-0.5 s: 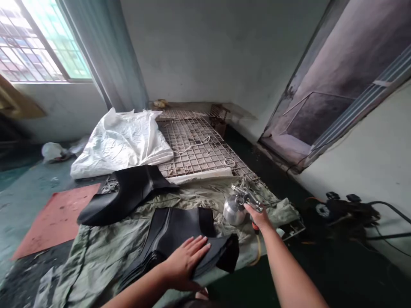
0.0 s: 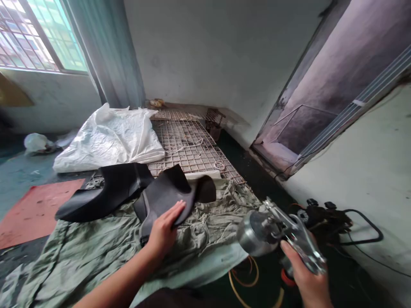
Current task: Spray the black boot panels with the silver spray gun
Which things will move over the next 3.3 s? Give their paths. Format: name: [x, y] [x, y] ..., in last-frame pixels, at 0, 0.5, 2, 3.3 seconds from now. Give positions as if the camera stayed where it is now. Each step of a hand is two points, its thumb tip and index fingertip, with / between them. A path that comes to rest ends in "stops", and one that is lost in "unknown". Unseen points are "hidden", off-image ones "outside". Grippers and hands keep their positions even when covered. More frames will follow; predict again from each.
stack of black boot panels: [170, 201] [185, 223] stops
silver spray gun: [270, 233] [248, 271] [187, 224] [212, 244]
left hand: [178, 223]/[187, 208] [199, 266]/[207, 244] [152, 264]/[161, 258] [153, 261]/[164, 254]
right hand: [283, 241]/[286, 232] [244, 267]/[240, 248] [181, 204]/[186, 203] [209, 215]/[214, 216]

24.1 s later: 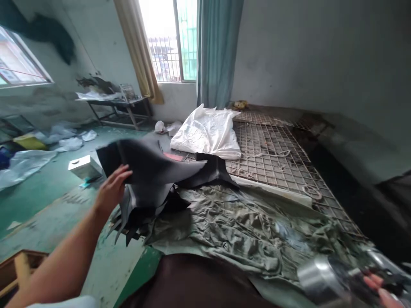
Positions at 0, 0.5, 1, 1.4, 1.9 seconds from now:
stack of black boot panels: [145, 171] [150, 197] [150, 201] [139, 201] [150, 199]
left hand: [126, 182]/[134, 174] [136, 218]/[140, 209] [134, 214]/[144, 207] [134, 214]/[144, 205] [146, 214]/[151, 205]

